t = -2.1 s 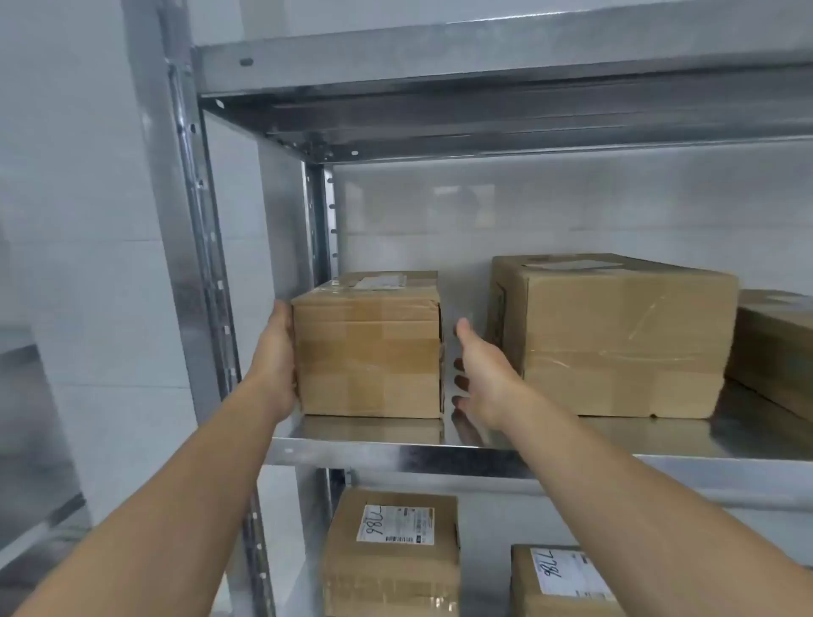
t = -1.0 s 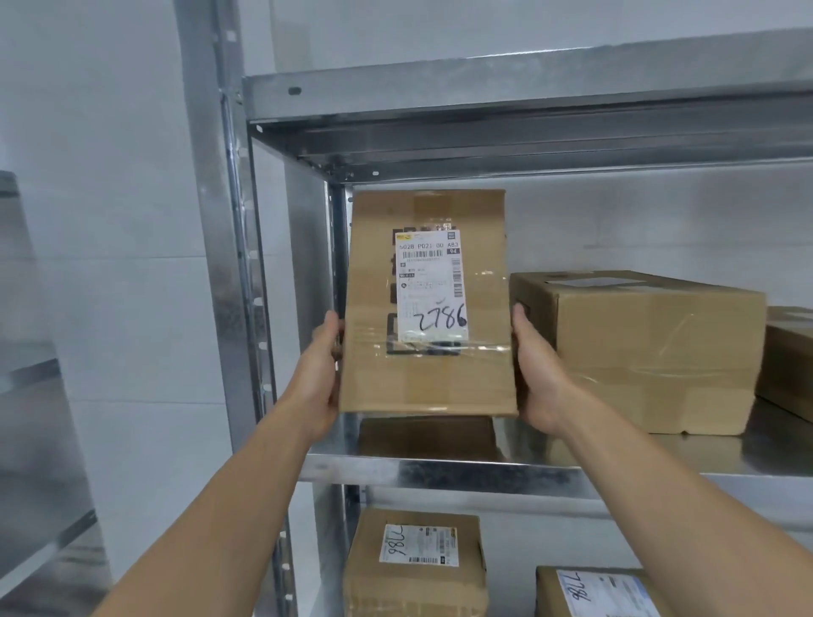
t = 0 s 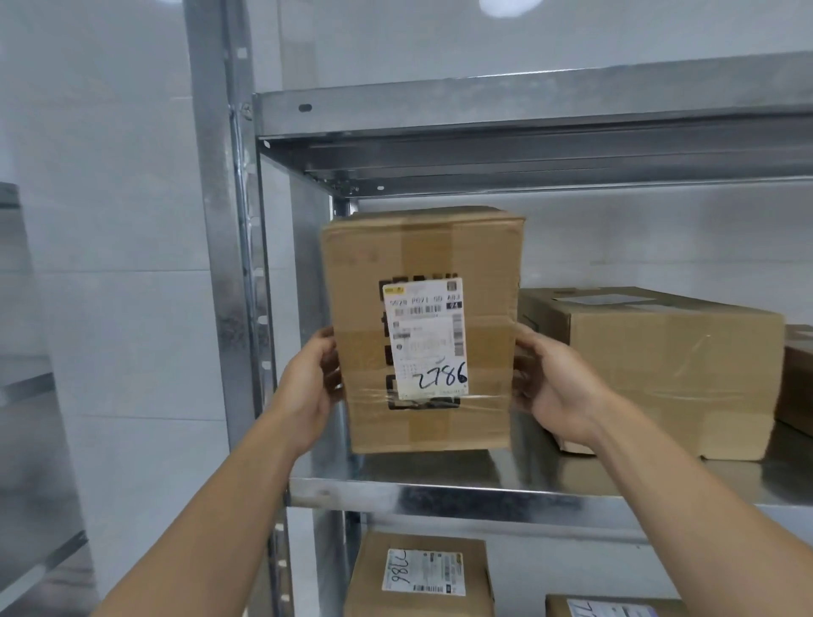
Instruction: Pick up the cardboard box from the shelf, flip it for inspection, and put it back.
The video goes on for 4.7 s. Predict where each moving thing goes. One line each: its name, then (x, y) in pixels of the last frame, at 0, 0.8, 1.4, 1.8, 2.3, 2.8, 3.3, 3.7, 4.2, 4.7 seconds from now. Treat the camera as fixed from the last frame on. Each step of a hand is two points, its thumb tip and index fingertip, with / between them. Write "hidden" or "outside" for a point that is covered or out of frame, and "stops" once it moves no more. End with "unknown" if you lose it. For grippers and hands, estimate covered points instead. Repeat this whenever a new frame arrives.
small cardboard box with fragile print: (424, 331) (424, 353) (438, 389) (433, 382) (430, 342) (437, 346) (432, 345) (445, 341) (417, 347) (429, 381)
left hand: (338, 339)/(363, 333) (340, 336)/(369, 350) (346, 354)/(376, 375) (344, 339)/(373, 354) (336, 306)/(355, 318) (344, 314)/(360, 322) (341, 305)/(360, 306) (343, 323)/(353, 301) (316, 326)/(338, 306) (339, 297)/(395, 323)
right hand: (513, 333)/(489, 326) (503, 339)/(477, 342) (509, 358)/(498, 367) (509, 339)/(483, 349) (518, 301)/(495, 310) (521, 304)/(488, 324) (512, 299)/(480, 316) (525, 314)/(495, 325) (522, 357)/(496, 350) (470, 347)/(450, 372)

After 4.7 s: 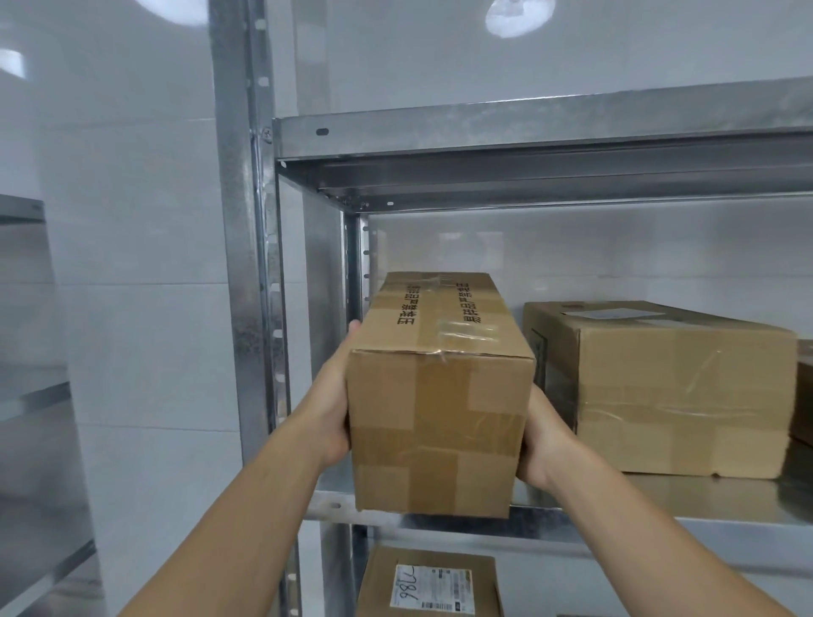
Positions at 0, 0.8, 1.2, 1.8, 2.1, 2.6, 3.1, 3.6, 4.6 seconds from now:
small cardboard box with fragile print: (440, 394) (433, 329) (436, 364) (440, 370) (441, 363) (441, 330) (432, 384) (433, 402) (443, 397)
left hand: (352, 311)/(407, 337) (355, 315)/(379, 320) (354, 320)/(385, 326) (362, 335)/(401, 347) (360, 335)/(399, 345) (343, 335)/(370, 324) (356, 337)/(370, 336) (344, 350)/(369, 348) (334, 351)/(358, 361)
right hand: (480, 361)/(460, 385) (491, 348)/(472, 351) (509, 347)/(489, 327) (508, 333)/(489, 335) (506, 330)/(494, 323) (505, 355)/(484, 337) (500, 364)/(487, 338) (503, 363)/(489, 353) (531, 357)/(501, 368)

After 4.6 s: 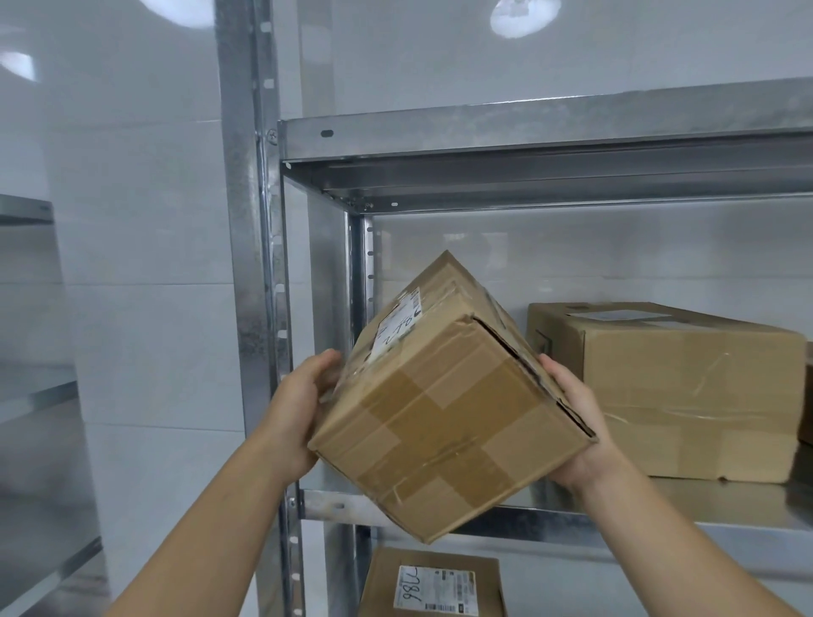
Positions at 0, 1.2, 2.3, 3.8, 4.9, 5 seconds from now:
small cardboard box with fragile print: (447, 398) (446, 423) (445, 425) (443, 380) stops
left hand: (338, 352)/(362, 362) (392, 343)/(393, 361) (399, 351)/(394, 368) (347, 338)/(373, 356) (398, 280)/(389, 284) (395, 281)/(388, 284)
right hand: (536, 358)/(505, 369) (505, 334)/(503, 363) (472, 356)/(475, 372) (527, 326)/(496, 317) (476, 284)/(493, 300) (477, 285)/(489, 300)

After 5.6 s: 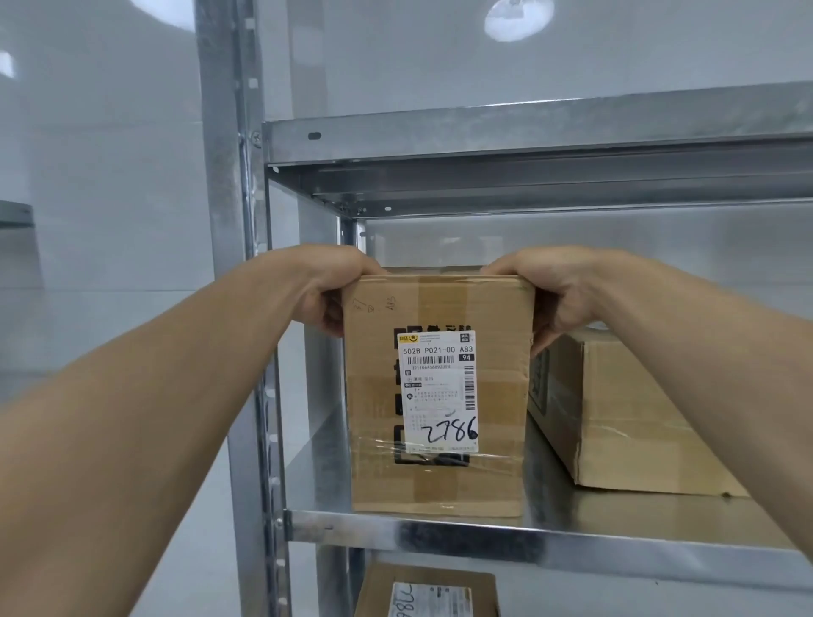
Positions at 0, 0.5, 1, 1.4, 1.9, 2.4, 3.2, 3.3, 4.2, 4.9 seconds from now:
small cardboard box with fragile print: (438, 392) (436, 336) (432, 394) (431, 419) (433, 426) (436, 429) (435, 407) (433, 382) (440, 385) (440, 388)
left hand: (389, 285)/(381, 293) (365, 289)/(372, 301) (329, 327)/(366, 346) (333, 355)/(369, 364) (353, 345)/(372, 383) (390, 366)/(381, 381) (387, 348)/(381, 364) (383, 341)/(373, 348) (342, 346)/(374, 379) (380, 258)/(372, 295)
right hand: (472, 287)/(481, 303) (508, 263)/(499, 285) (540, 309)/(491, 327) (531, 337)/(489, 356) (491, 339)/(480, 367) (463, 366)/(477, 389) (465, 350)/(470, 371) (468, 339)/(469, 357) (542, 322)/(495, 344) (492, 241)/(507, 286)

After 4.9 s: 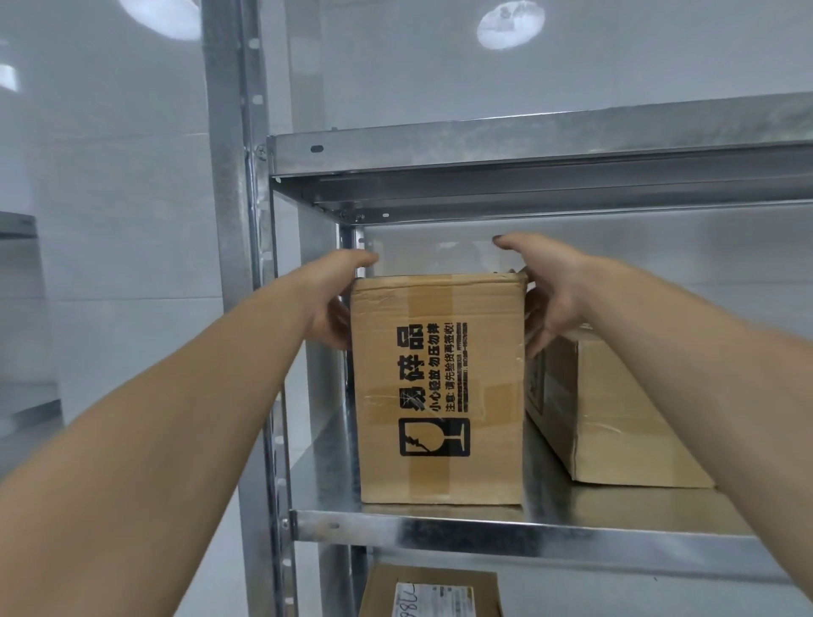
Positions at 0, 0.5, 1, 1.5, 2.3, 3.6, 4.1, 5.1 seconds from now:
small cardboard box with fragile print: (440, 388) (438, 391) (445, 386) (451, 360) (454, 401) (458, 392) (459, 359) (456, 416)
large cardboard box: (656, 401) (656, 401) (656, 401) (656, 401) (695, 397) (699, 398) (692, 395) (673, 394)
left hand: (381, 263)/(373, 299) (392, 298)/(386, 305) (352, 269)/(372, 307) (349, 374)/(359, 379) (371, 332)/(364, 339) (381, 331)/(368, 340) (354, 326)/(365, 339) (347, 370)/(362, 381)
right hand: (488, 246)/(503, 289) (470, 301)/(483, 313) (509, 285)/(499, 296) (553, 318)/(543, 300) (560, 377)/(537, 370) (530, 337)/(539, 352) (541, 376)/(542, 334) (557, 411)/(534, 369)

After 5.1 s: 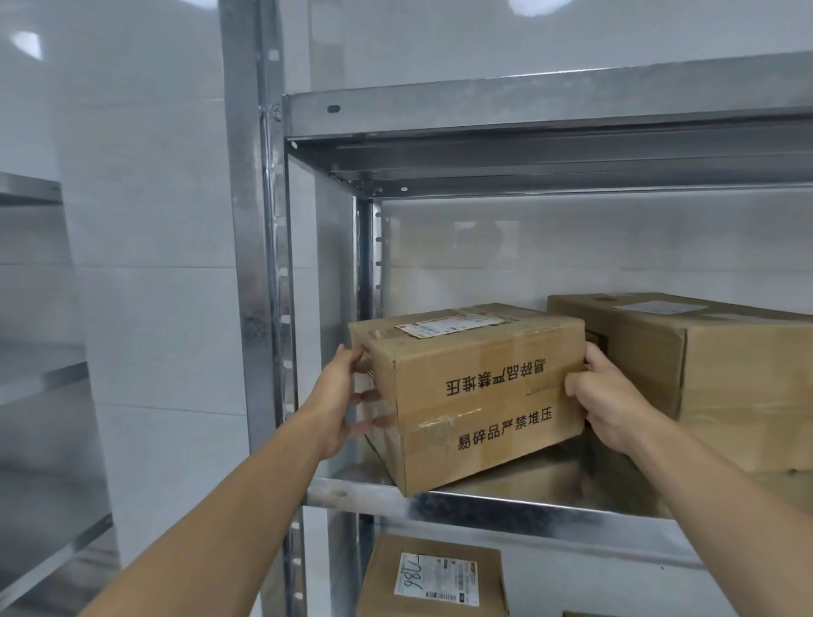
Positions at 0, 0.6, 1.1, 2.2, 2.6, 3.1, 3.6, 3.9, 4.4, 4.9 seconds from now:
small cardboard box with fragile print: (467, 394) (451, 396) (462, 398) (466, 398) (465, 399) (465, 398) (444, 390) stops
left hand: (359, 343)/(374, 355) (357, 349)/(366, 358) (425, 409)/(407, 376) (434, 407)/(407, 372) (374, 328)/(395, 365) (398, 330)/(403, 359) (386, 330)/(402, 344) (385, 327)/(400, 340) (462, 258)/(463, 244) (663, 311)/(634, 324)
right hand: (572, 394)/(551, 350) (533, 374)/(535, 367) (489, 437)/(508, 368) (506, 418)/(513, 376) (558, 334)/(526, 346) (519, 332)/(512, 356) (499, 328)/(482, 351) (495, 325)/(480, 347) (605, 268)/(592, 277) outside

